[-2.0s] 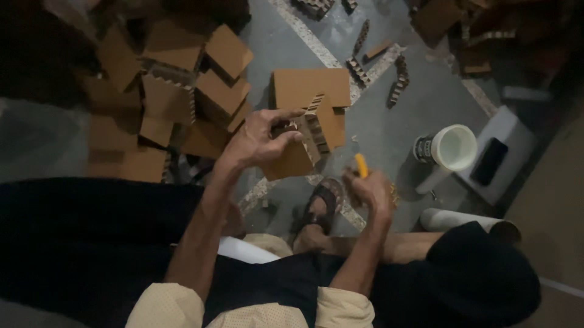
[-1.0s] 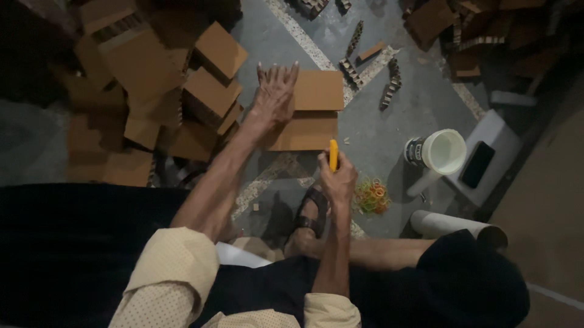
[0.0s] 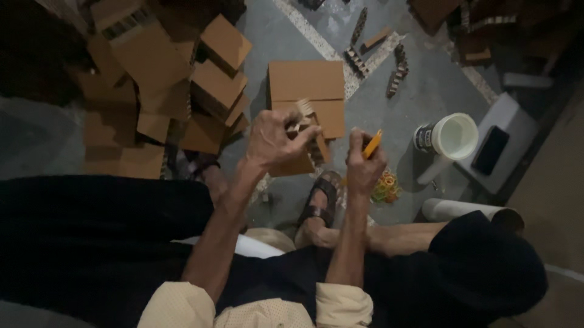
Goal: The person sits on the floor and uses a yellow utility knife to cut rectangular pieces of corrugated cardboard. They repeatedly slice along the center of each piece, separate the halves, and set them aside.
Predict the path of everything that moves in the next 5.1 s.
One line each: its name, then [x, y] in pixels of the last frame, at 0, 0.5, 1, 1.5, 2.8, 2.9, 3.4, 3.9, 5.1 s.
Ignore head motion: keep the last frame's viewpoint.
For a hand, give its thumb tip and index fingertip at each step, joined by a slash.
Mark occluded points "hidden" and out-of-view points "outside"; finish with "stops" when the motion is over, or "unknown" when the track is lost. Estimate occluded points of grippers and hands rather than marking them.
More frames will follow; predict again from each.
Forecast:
yellow utility knife: [371, 147] [346, 144] [352, 166] [339, 146] [321, 148] [322, 147] [325, 146] [305, 167] [345, 98]
rectangular cardboard piece: [299, 144] [306, 147] [268, 117] [119, 47] hidden hidden hidden hidden hidden
rectangular cardboard piece: [324, 118] [324, 118] [324, 118] [324, 118] [324, 118] [324, 118] [324, 118] [310, 101] [295, 113]
rectangular cardboard piece: [307, 80] [307, 80] [307, 80] [307, 80] [317, 77] [323, 54] [309, 80] [312, 84] [297, 81]
left hand: [317, 130]/[301, 127] [317, 144]/[314, 135] [251, 120]/[252, 100] [85, 47]/[93, 44] [297, 70]/[293, 58] [285, 55]/[287, 46] [291, 106]/[284, 76] [303, 85]/[299, 74] [269, 87]/[252, 75]
right hand: [353, 133]/[350, 140] [328, 133]/[335, 137] [347, 161]/[350, 164] [327, 146]/[336, 144] [311, 149]/[323, 142] [311, 148]/[324, 142] [314, 146]/[323, 147] [302, 143]/[306, 151] [333, 98]/[329, 99]

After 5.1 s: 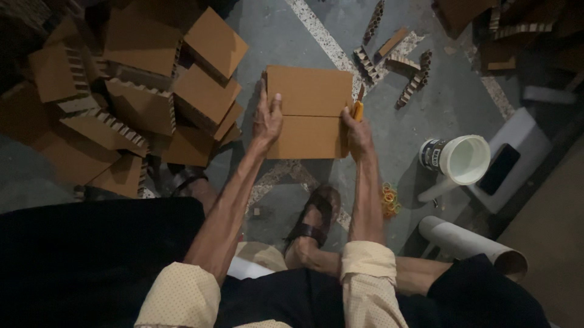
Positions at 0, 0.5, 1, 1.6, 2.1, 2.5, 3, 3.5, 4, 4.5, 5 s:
yellow utility knife: [358, 110] [358, 114] [355, 114] [356, 115] [369, 103] [326, 85] [321, 85] [319, 100] [312, 159] [309, 167] [330, 152]
left hand: [279, 95]/[261, 79] [276, 93]/[266, 79] [301, 114]/[299, 86] [295, 162]/[304, 96] [295, 163]/[305, 99] [293, 154]/[307, 96] [290, 154]/[308, 98] [291, 137]/[306, 96] [291, 122]/[306, 94] [293, 151]/[311, 99] [292, 159]/[312, 103]
right hand: [345, 110]/[340, 109] [344, 112]/[340, 115] [345, 112]/[339, 116] [346, 116]/[343, 114] [354, 99]/[359, 102] [326, 93]/[327, 81] [326, 86]/[320, 86] [325, 103]/[317, 101] [312, 172]/[314, 158] [307, 178]/[315, 159] [323, 157]/[335, 143]

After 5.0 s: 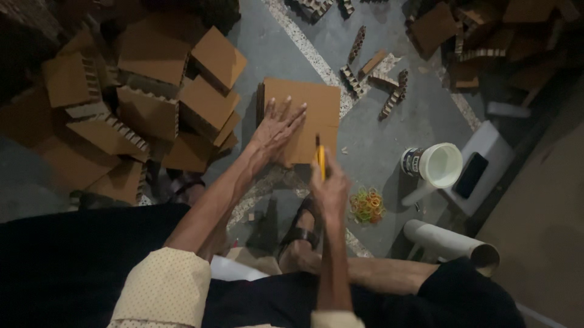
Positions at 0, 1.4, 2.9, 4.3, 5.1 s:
yellow utility knife: [321, 161] [317, 112] [314, 106] [315, 155] [313, 189]
right hand: [315, 166]/[325, 152] [318, 118]/[323, 100] [317, 107]/[317, 93] [316, 165]/[318, 146] [312, 199]/[316, 178]

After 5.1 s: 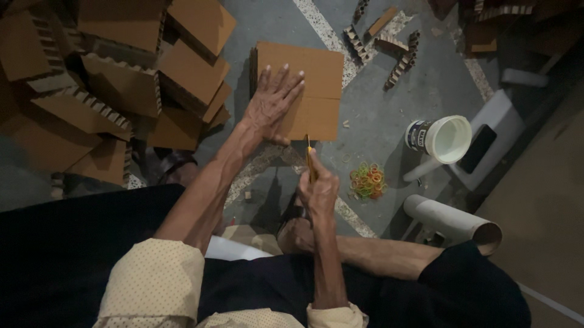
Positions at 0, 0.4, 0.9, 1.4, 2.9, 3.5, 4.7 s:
yellow utility knife: [310, 160] [320, 153] [317, 74] [315, 70] [310, 167] [337, 163] [367, 154]
rectangular cardboard piece: [299, 118] [299, 118] [299, 118] [299, 118] [299, 118] [323, 121] [290, 155]
left hand: [282, 147]/[300, 82] [280, 143]/[301, 81] [284, 145]/[302, 81] [286, 145]/[302, 81] [285, 143]/[305, 82] [304, 155]/[314, 93] [287, 148]/[281, 131]
right hand: [309, 172]/[314, 149] [318, 161]/[324, 139] [315, 82]/[320, 66] [320, 78]/[322, 59] [307, 175]/[315, 163] [351, 137]/[342, 145] [365, 132]/[356, 140]

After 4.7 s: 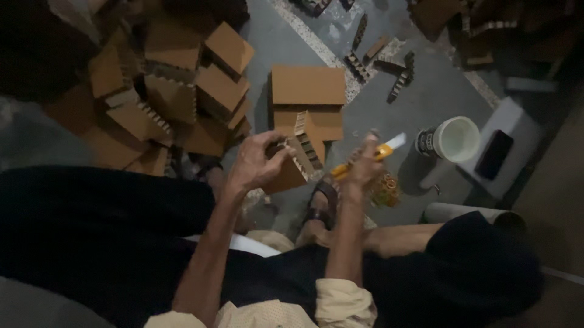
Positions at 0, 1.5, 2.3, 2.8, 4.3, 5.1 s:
yellow utility knife: [367, 158] [353, 146] [338, 141] [389, 151] [341, 102] [345, 113]
rectangular cardboard piece: [294, 157] [168, 71] stops
rectangular cardboard piece: [308, 86] [326, 113] [307, 143] [287, 134] [96, 17] [96, 17]
rectangular cardboard piece: [321, 123] [321, 123] [321, 123] [321, 123] [299, 124] [300, 124]
left hand: [290, 148]/[285, 136] [307, 138]/[309, 77] [319, 126]/[314, 120] [278, 127]/[277, 110] [272, 107]/[256, 96] [271, 98]/[267, 90]
right hand: [363, 137]/[356, 146] [364, 120]/[355, 127] [324, 132]/[334, 125] [384, 139]/[371, 149] [333, 101]/[332, 100] [336, 107]/[335, 108]

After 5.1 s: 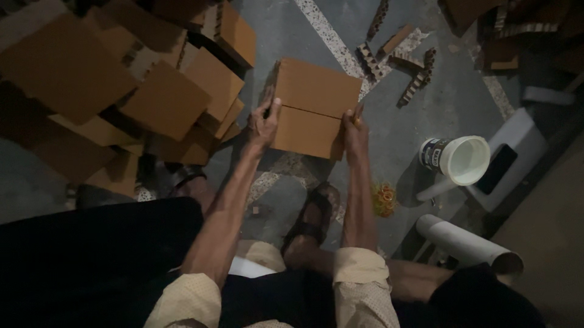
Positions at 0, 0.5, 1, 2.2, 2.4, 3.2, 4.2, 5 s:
yellow utility knife: [357, 118] [355, 117] [357, 117] [334, 100] [332, 89] [332, 85] [310, 170] [336, 100]
left hand: [278, 100]/[273, 88] [277, 104]/[274, 95] [301, 126]/[294, 91] [295, 133]/[305, 101] [297, 125]/[309, 96] [300, 123]/[308, 99] [300, 150]/[308, 99] [295, 136]/[319, 105]
right hand: [348, 112]/[346, 111] [346, 109]/[342, 104] [349, 107]/[346, 101] [329, 96]/[338, 84] [332, 89]/[335, 80] [333, 81]/[335, 76] [310, 178]/[313, 161] [332, 104]/[344, 88]

